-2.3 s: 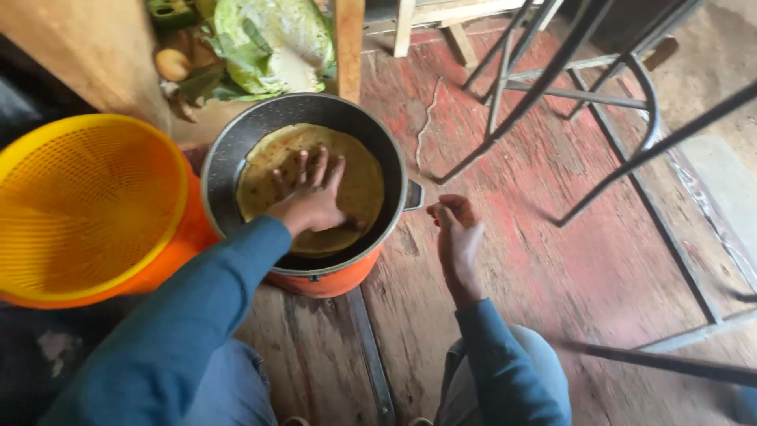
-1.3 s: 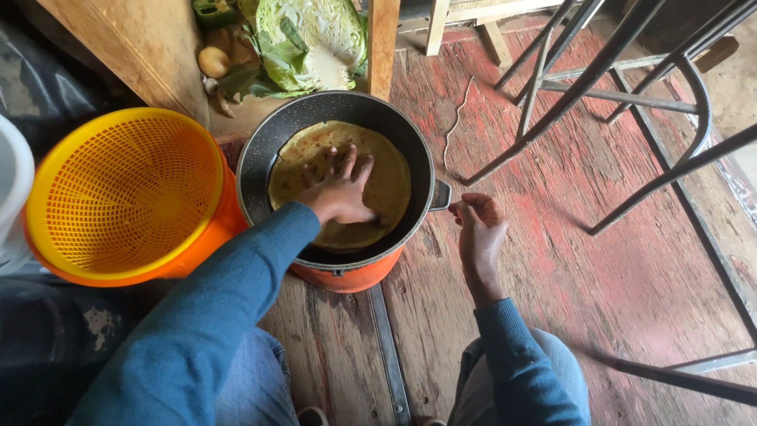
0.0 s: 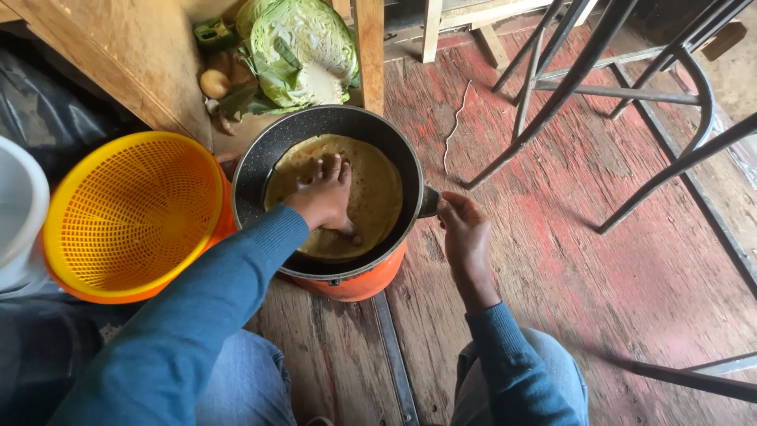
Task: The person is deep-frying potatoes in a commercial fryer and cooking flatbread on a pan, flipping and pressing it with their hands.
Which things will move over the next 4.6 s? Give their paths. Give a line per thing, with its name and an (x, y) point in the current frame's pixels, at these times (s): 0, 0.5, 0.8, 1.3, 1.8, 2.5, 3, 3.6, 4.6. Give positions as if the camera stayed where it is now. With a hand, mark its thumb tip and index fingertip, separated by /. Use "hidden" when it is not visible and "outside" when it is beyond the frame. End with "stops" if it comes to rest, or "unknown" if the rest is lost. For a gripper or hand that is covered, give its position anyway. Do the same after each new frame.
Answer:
left hand: (356, 230)/(349, 166) (373, 217)/(367, 181) (380, 226)/(369, 187) (374, 225)/(370, 181) (351, 235)/(369, 187) (364, 224)/(358, 168) (367, 226)/(362, 171) (356, 181)/(335, 164) (267, 198)/(264, 190)
right hand: (443, 206)/(441, 196) (441, 204)/(438, 198) (442, 202)/(439, 197) (439, 201)/(442, 196) (456, 197)/(458, 194) (465, 192)/(466, 190) (454, 196)/(452, 194) (466, 195)/(464, 194) (395, 192)/(394, 187)

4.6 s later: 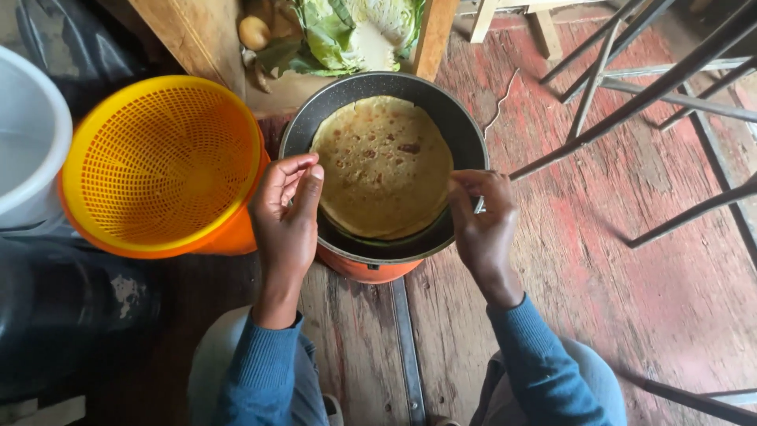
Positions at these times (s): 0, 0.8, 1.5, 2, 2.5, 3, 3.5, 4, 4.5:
left hand: (317, 172)/(314, 163) (327, 180)/(322, 169) (294, 174)/(293, 161) (272, 179)/(271, 167) (289, 176)/(289, 166) (290, 175)/(290, 165) stops
right hand: (453, 182)/(454, 177) (493, 185)/(490, 185) (391, 194)/(390, 176) (352, 226)/(341, 175) (349, 229)/(339, 174) (352, 239)/(340, 174) (352, 237)/(346, 178) (348, 233)/(344, 176) (339, 235)/(345, 184)

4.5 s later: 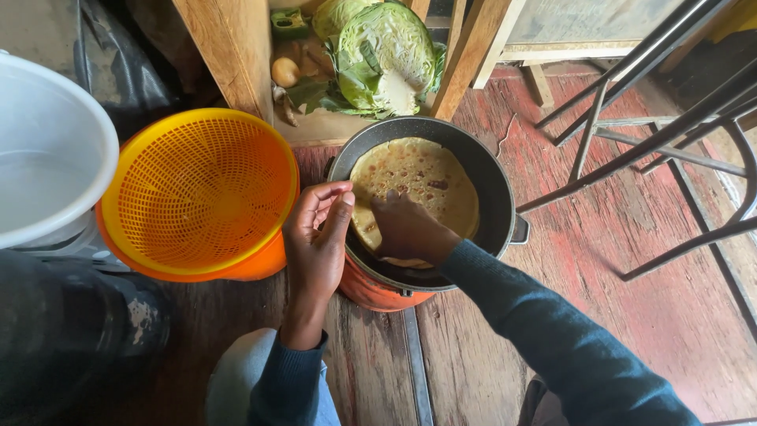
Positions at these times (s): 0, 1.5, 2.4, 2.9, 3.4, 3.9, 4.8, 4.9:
round flatbread, lightly browned: (414, 200) (419, 189) hidden hidden (397, 234) hidden hidden hidden
round flatbread with dark spots: hidden hidden (409, 215) (405, 213) (412, 160) (403, 214) (406, 206) (415, 203)
black speckled pan: (421, 204) (421, 204) (421, 204) (421, 204) (421, 204) (421, 204) (426, 198) (435, 192)
left hand: (351, 198)/(349, 188) (348, 195)/(347, 187) (325, 195)/(329, 190) (325, 196)/(329, 189) (326, 194)/(332, 187) (322, 189)/(325, 184) (327, 186)/(330, 182) (329, 187)/(332, 183)
right hand: (368, 258)/(373, 210) (381, 217)/(387, 193) (432, 171)/(430, 160) (414, 167)/(416, 149) (444, 101)/(434, 103) (401, 247)/(402, 239) (379, 239)/(370, 180) (381, 231)/(382, 169)

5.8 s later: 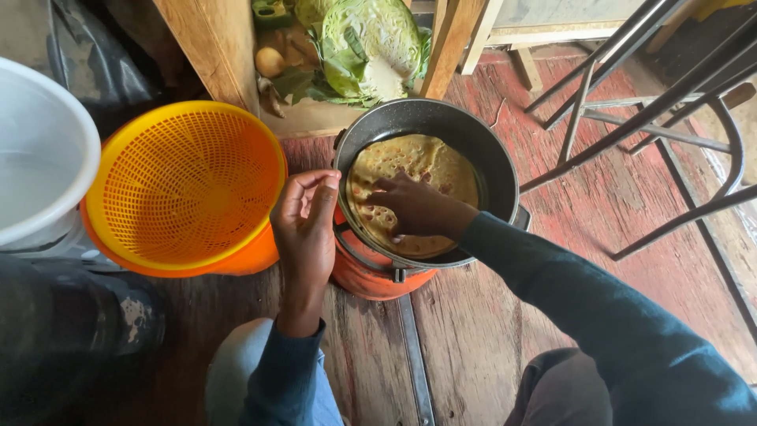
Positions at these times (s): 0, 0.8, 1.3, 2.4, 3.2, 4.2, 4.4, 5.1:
round flatbread with dark spots: (413, 194) (414, 194) (413, 173) (413, 173) (413, 173) (386, 189) (388, 190) (396, 191)
black speckled pan: (426, 183) (425, 187) (405, 183) stops
left hand: (332, 182)/(335, 177) (336, 205)/(321, 182) (258, 218)/(261, 223) (294, 187)/(286, 179) (230, 179)/(148, 177) (279, 181)/(274, 175) (279, 183)/(273, 176) (294, 183)/(291, 174)
right hand: (390, 241)/(366, 207) (357, 222)/(379, 177) (371, 222)/(381, 219) (477, 255)/(518, 234) (468, 286)/(475, 271) (359, 240)/(356, 169) (353, 235)/(361, 168) (369, 261)/(348, 210)

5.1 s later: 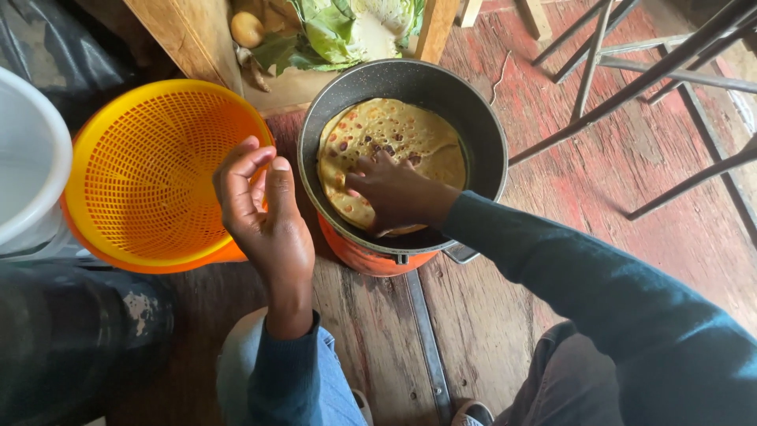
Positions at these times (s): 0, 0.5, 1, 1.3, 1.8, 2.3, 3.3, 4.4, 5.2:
left hand: (276, 165)/(272, 155) (269, 172)/(263, 163) (284, 168)/(280, 158) (280, 173)/(275, 163) (291, 168)/(287, 158) (276, 173)/(270, 163) (278, 165)/(272, 158) (332, 164)/(331, 156) (333, 165)/(335, 157)
right hand: (370, 240)/(345, 187) (357, 217)/(343, 169) (374, 237)/(338, 178) (370, 233)/(340, 172) (381, 238)/(333, 163) (368, 215)/(340, 146) (354, 195)/(357, 122) (461, 190)/(463, 181) (470, 192)/(471, 187)

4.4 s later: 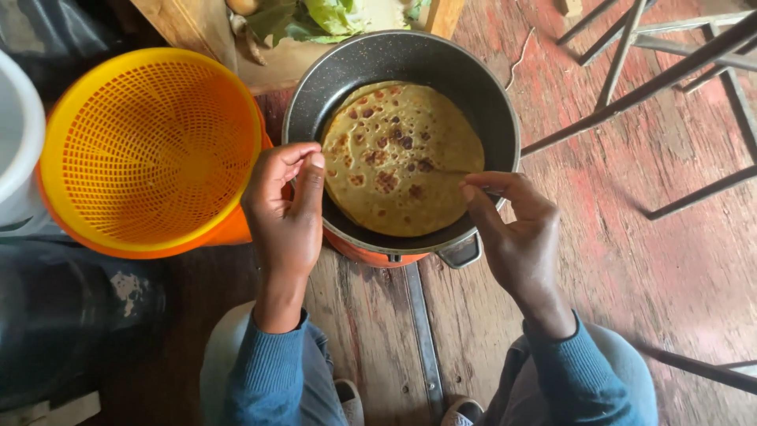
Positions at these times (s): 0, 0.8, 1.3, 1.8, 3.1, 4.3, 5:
round flatbread, lightly browned: hidden hidden hidden hidden (369, 173) (386, 164) (337, 39)
round flatbread with dark spots: (401, 159) (401, 159) (401, 159) (406, 159) hidden hidden (379, 176)
left hand: (318, 156)/(317, 146) (319, 157)/(322, 148) (283, 161)/(285, 151) (277, 161)/(280, 152) (256, 163)/(262, 152) (263, 169)/(271, 160) (257, 167)/(268, 158)
right hand: (465, 189)/(467, 180) (475, 193)/(476, 187) (371, 204)/(367, 183) (363, 221)/(367, 176) (466, 97)/(473, 75) (448, 115)/(465, 113) (385, 97)/(393, 109)

